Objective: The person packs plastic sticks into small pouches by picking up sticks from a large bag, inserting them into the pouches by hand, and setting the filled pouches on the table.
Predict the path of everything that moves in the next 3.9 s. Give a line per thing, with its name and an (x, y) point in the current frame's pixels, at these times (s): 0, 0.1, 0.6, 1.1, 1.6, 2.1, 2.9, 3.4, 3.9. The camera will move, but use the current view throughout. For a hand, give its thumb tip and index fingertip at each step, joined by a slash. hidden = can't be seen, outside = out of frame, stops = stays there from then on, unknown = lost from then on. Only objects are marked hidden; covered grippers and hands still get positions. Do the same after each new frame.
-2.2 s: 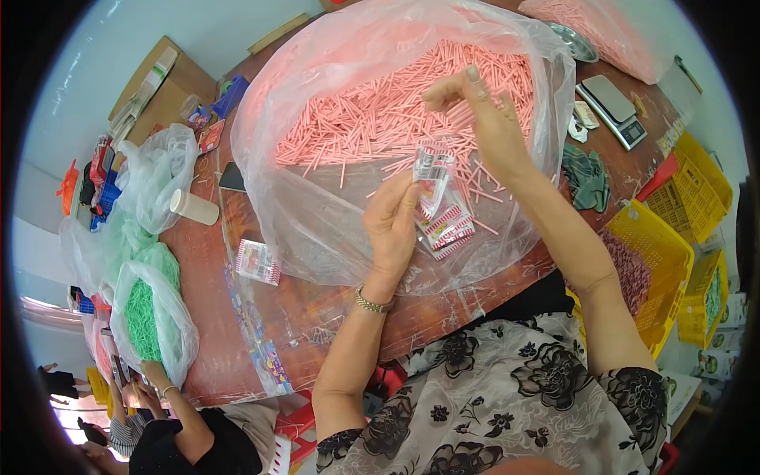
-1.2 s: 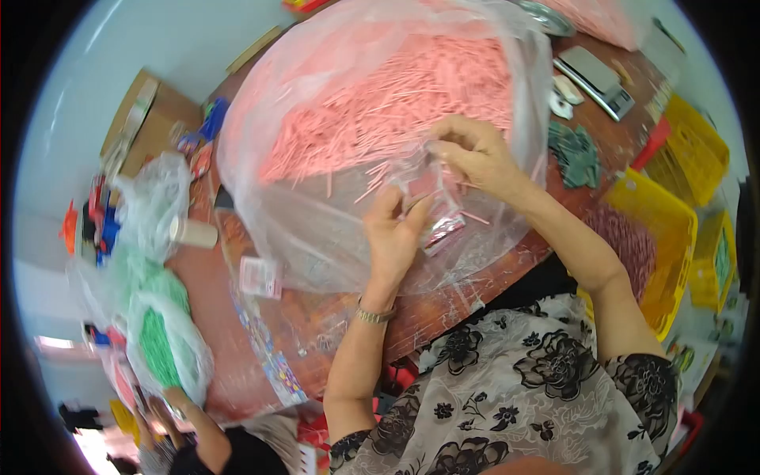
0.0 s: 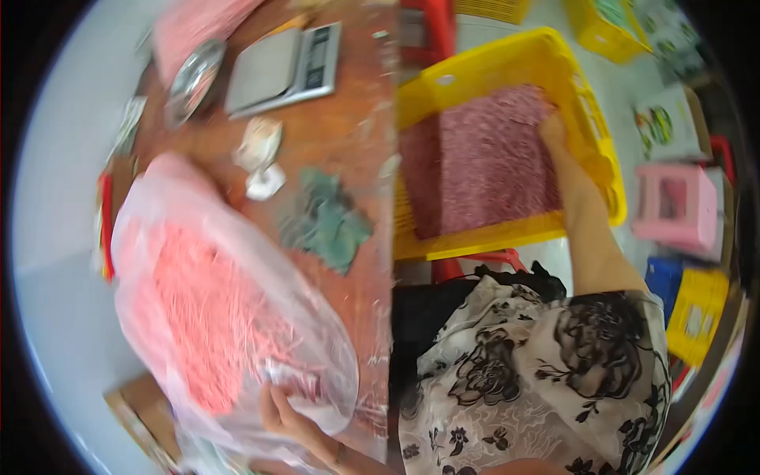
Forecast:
bunch of pink plastic sticks: hidden hidden hidden hidden hidden hidden (206, 312) (205, 288) hidden
left hand: (274, 390)/(272, 382) (269, 395)/(265, 387) (260, 385)/(253, 381) (259, 389)/(256, 386) (240, 390)/(223, 393) (213, 358)/(197, 368) (203, 355)/(197, 358) (200, 380)/(193, 376) (197, 346)/(198, 328)
right hand: (545, 115)/(547, 114) (544, 121)/(546, 120) (228, 307)/(222, 296) (215, 335)/(209, 334) (219, 253)/(202, 254) (222, 287)/(218, 279) (221, 326)/(203, 309) (208, 295)/(199, 287) (211, 319)/(208, 310)

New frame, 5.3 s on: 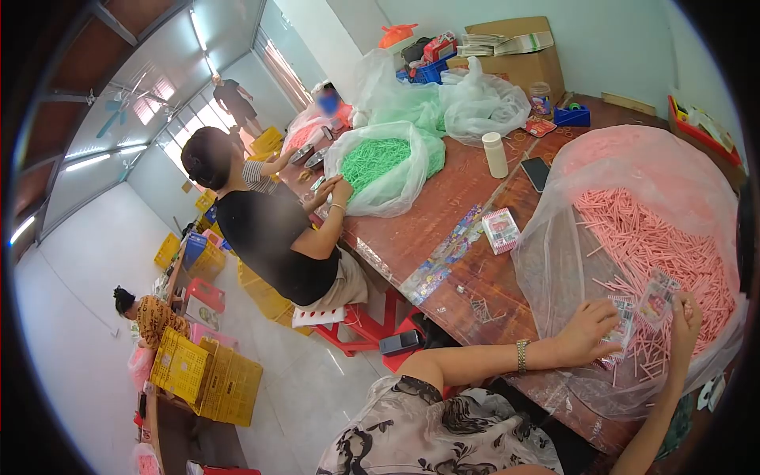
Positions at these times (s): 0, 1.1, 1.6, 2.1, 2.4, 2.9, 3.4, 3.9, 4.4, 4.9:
small clear pouch with pink striped edges: (657, 299) (627, 318) (635, 296) (652, 322) (649, 323) (650, 299) (588, 263) (585, 265) (591, 257) (595, 251)
bunch of pink plastic sticks: hidden (666, 319) (671, 318) (677, 316) (672, 316) (637, 310) (599, 274) (595, 279) (598, 289) (599, 283)
left hand: (613, 347)/(621, 314) (633, 323)/(633, 317) (629, 304)/(625, 315) (631, 325)/(639, 316) (630, 325)/(636, 321) (633, 311)/(638, 304) (588, 274)/(588, 270) (595, 277)/(603, 273) (596, 288)/(604, 285) (595, 284)/(600, 284)
right hand: (676, 299)/(673, 305) (654, 317)/(659, 324) (669, 308)/(665, 308) (696, 302)/(674, 290) (668, 299)/(654, 290) (655, 305)/(654, 304) (641, 276)/(645, 270) (655, 293)/(658, 281) (684, 318)/(687, 312) (674, 311)/(677, 309)

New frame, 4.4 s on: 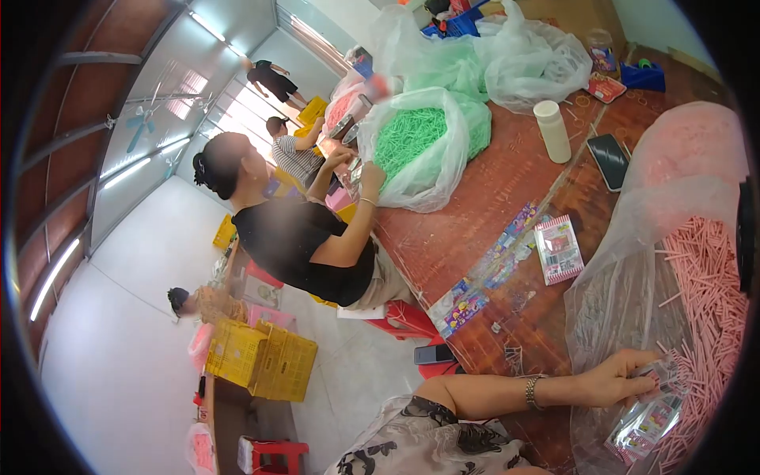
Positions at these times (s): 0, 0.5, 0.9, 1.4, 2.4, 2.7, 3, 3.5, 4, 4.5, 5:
small clear pouch with pink striped edges: (657, 378) (662, 367) (660, 364) (660, 371) (659, 395) (670, 386) (662, 370) (654, 374) (665, 379) (662, 376) (662, 373)
bunch of pink plastic sticks: (654, 381) (660, 370) (659, 367) (658, 372) (657, 396) (658, 392) (655, 378) (651, 373) (657, 385) (654, 381) (656, 378)
few pink plastic sticks: hidden hidden hidden hidden hidden hidden hidden hidden (704, 377) (695, 381) (696, 359)
left hand: (652, 384)/(664, 374) (654, 371)/(661, 369) (650, 377)/(662, 364) (649, 384)/(658, 373) (642, 404)/(657, 390) (647, 401)/(651, 400) (652, 377)/(651, 384) (651, 378)/(654, 378) (650, 393)/(657, 388) (649, 390)/(661, 383) (652, 388)/(661, 381)

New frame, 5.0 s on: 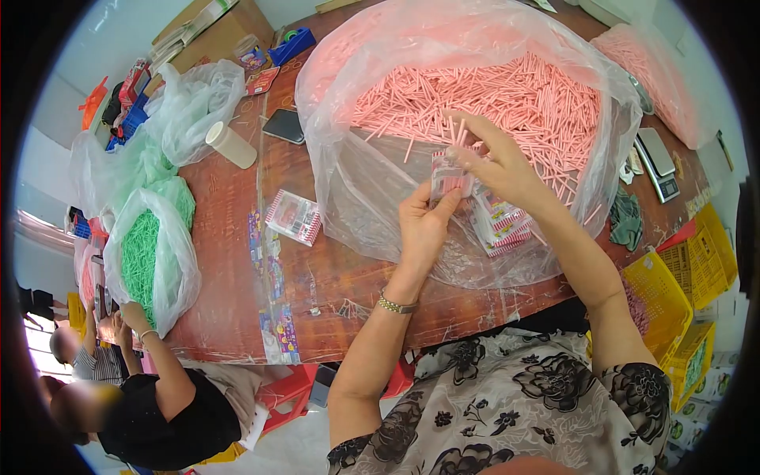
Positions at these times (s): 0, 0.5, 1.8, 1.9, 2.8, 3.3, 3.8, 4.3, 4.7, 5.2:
few pink plastic sticks: (457, 134) (453, 168) hidden hidden hidden hidden hidden hidden hidden hidden
left hand: (458, 191)/(459, 180) (453, 182)/(452, 166) (490, 178)/(471, 167) (502, 173)/(484, 165) (460, 178)/(459, 166) (466, 177)/(467, 167) (461, 173)/(462, 164) (457, 172)/(458, 163) (461, 176)/(462, 171) (462, 169)/(461, 164)
right hand: (454, 150)/(446, 133) (470, 146)/(464, 142) (656, 332)/(652, 336) (641, 339)/(636, 343) (582, 145)/(580, 133) (523, 114)/(519, 108) (517, 124)/(522, 123) (526, 140)/(525, 127) (543, 131)/(537, 115) (539, 135)/(545, 133)

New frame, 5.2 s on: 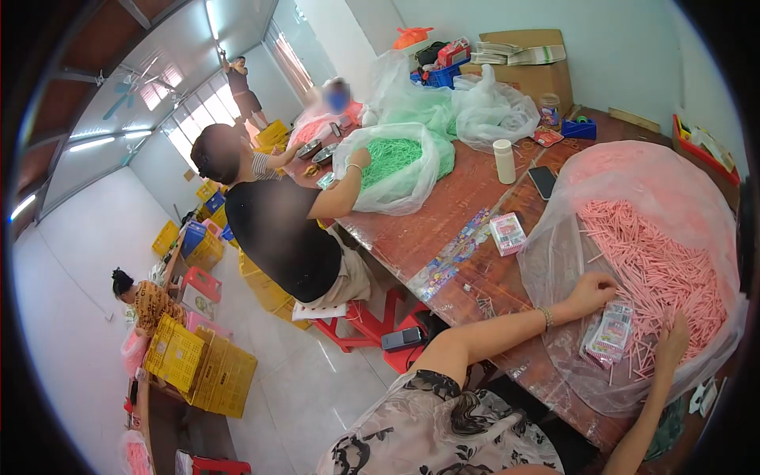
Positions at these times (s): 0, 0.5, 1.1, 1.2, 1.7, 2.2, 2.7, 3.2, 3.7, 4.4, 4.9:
small clear pouch with pink striped edges: (612, 331) (612, 331) (612, 331) (612, 331) (612, 331) (612, 331) (612, 331) (612, 331) (612, 331) (623, 326) (642, 308)
bunch of pink plastic sticks: hidden hidden (685, 328) (683, 328) (687, 326) (690, 325) (693, 323) (704, 327) (694, 323) (639, 333) (653, 329)
left hand: (612, 291)/(614, 289) (682, 340)/(690, 302) (687, 294)/(683, 325) (689, 295)/(684, 323) (692, 322)/(687, 329) (674, 296)/(672, 298) (662, 308)/(665, 302) (671, 310)/(671, 305) (667, 316)/(667, 304) (608, 352)/(613, 327) (641, 304)/(639, 310)
right hand: (671, 316)/(675, 319) (664, 328)/(668, 323) (683, 314)/(684, 326) (681, 313)/(684, 324) (683, 316)/(684, 322) (692, 313)/(690, 309) (693, 312)/(689, 316) (707, 313)/(701, 319) (694, 310)/(694, 312) (629, 335)/(636, 334) (638, 330)/(637, 333)

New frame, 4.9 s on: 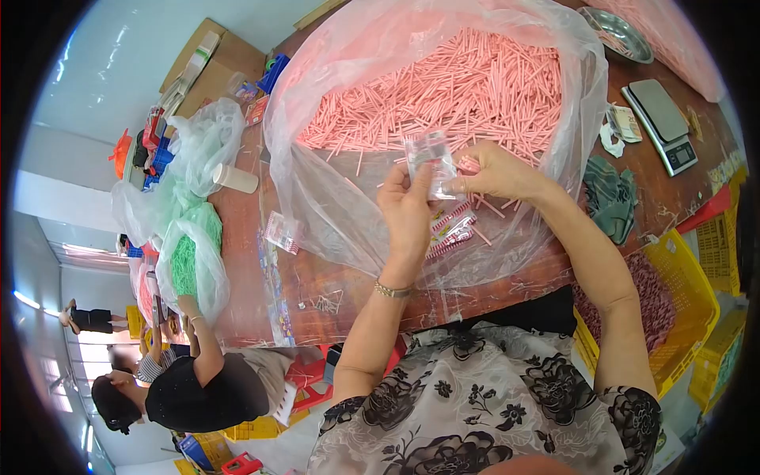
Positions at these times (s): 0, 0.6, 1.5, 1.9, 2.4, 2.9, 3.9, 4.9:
small clear pouch with pink striped edges: (431, 164) (463, 192) (467, 188) (471, 141) (463, 137) (529, 242) (571, 230) (571, 226)
bunch of pink plastic sticks: (468, 165) (511, 128) (476, 152) (473, 149) (469, 138) (534, 237) (571, 226) (570, 224)
left hand: (422, 165)/(428, 171) (451, 191)/(454, 179) (456, 174)/(454, 162) (455, 143)/(452, 130) (471, 150)/(465, 160) (519, 256)/(507, 256) (381, 286)/(376, 282) (393, 286)/(386, 280)
right hand: (449, 187)/(455, 186) (496, 112)/(457, 114) (451, 136)/(448, 147) (481, 123)/(484, 123) (473, 121)/(468, 113) (535, 237)/(533, 225) (583, 224)/(576, 214) (579, 220)/(575, 215)

